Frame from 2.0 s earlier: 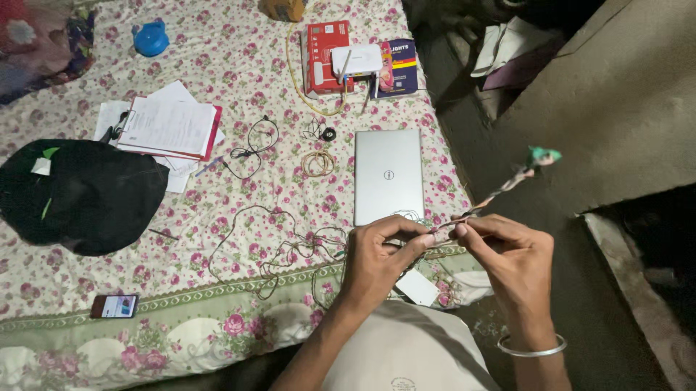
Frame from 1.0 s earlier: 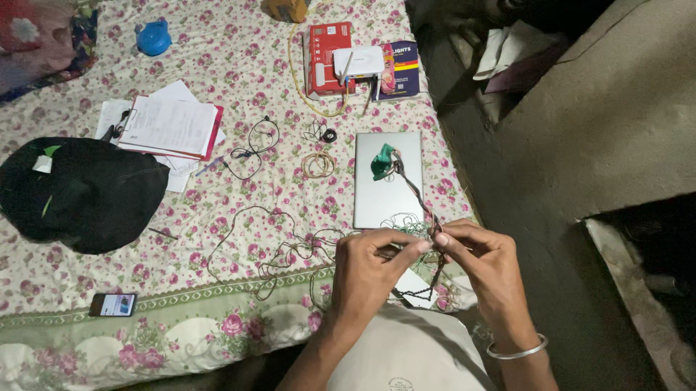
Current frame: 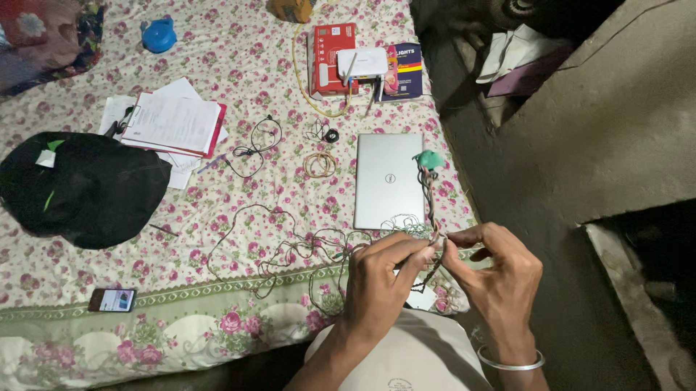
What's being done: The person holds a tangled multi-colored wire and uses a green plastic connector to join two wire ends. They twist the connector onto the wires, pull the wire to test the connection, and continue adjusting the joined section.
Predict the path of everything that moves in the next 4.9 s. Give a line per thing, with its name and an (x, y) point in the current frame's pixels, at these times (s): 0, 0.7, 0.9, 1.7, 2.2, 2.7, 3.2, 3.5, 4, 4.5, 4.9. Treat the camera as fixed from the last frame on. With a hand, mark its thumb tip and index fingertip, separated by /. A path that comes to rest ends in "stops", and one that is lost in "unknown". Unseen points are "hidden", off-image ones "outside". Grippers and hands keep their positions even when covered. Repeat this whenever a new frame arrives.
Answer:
twisted multi-colored wire with green plastic end: (436, 230) (443, 236) (456, 233) (444, 240) (470, 238) (410, 192) (403, 171) (427, 171) (434, 161) (411, 171) (439, 171)
left hand: (427, 249)/(427, 246) (432, 271)/(433, 255) (429, 259)/(425, 249) (433, 251)/(431, 246) (448, 256)/(452, 243) (417, 173)/(406, 177) (399, 126)/(389, 132) (433, 134)/(418, 146) (428, 120)/(413, 131) (407, 122)/(396, 134) (434, 125)/(418, 140)
right hand: (450, 241)/(458, 238) (441, 246)/(430, 246) (465, 233)/(449, 233) (450, 243)/(446, 239) (493, 221)/(479, 216) (394, 251)/(398, 221) (415, 212)/(411, 207) (410, 212)/(423, 190) (434, 202)/(427, 196) (441, 212)/(420, 219) (445, 200)/(447, 189)

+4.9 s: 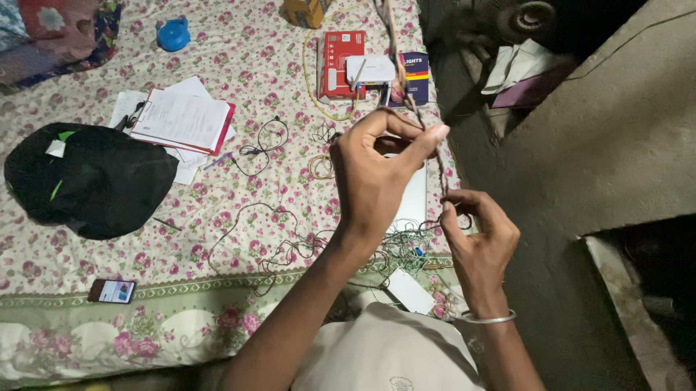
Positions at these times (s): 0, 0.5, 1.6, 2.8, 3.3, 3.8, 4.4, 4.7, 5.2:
twisted multi-colored wire with green plastic end: (442, 174) (410, 159) (426, 165) (442, 174) (433, 177) (420, 174) (415, 173) (426, 182) (432, 179)
left hand: (438, 128)/(422, 142) (296, 19)/(292, 27) (429, 120)/(415, 132) (431, 150)/(421, 131) (450, 144)/(424, 146) (426, 129)/(404, 129) (413, 133)/(396, 133) (427, 153)/(413, 149) (446, 150)/(420, 150)
right hand: (446, 204)/(448, 193) (452, 224)/(441, 219) (406, 215)/(420, 194) (451, 215)/(444, 197) (414, 225)/(421, 212) (426, 221)/(436, 201) (465, 213)/(454, 208) (481, 201)/(479, 203) (402, 235)/(403, 217)

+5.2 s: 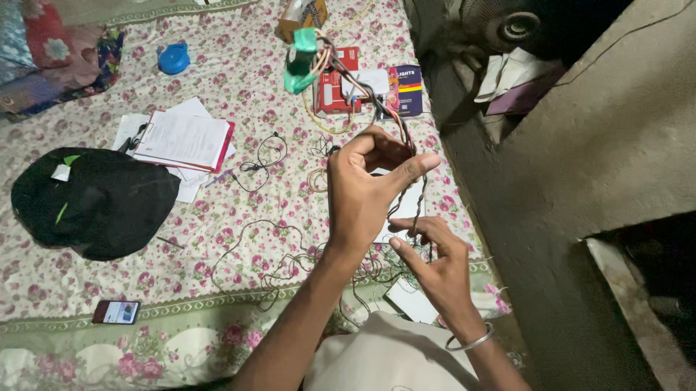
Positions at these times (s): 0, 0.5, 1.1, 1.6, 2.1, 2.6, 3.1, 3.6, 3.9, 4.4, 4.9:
twisted multi-colored wire with green plastic end: (421, 187) (395, 184) (357, 154) (402, 136) (315, 139) (354, 153) (428, 193) (426, 202) (433, 195) (416, 197) (406, 207)
left hand: (431, 159)/(406, 160) (401, 143)/(392, 139) (269, 50)/(256, 70) (321, 73)/(304, 87) (174, 35)/(165, 61) (282, 79)/(270, 93) (435, 174)/(423, 175) (428, 185)/(429, 177) (432, 197)/(429, 192) (416, 201)/(419, 199) (402, 202)/(411, 205)
right hand: (395, 244)/(396, 226) (408, 270)/(406, 263) (444, 236)/(448, 222) (529, 178)/(530, 170) (445, 242)/(435, 238) (440, 267)/(452, 217) (421, 224)/(428, 205) (429, 224)/(430, 213) (437, 220)/(439, 208) (412, 221)/(418, 213) (405, 225)/(409, 220)

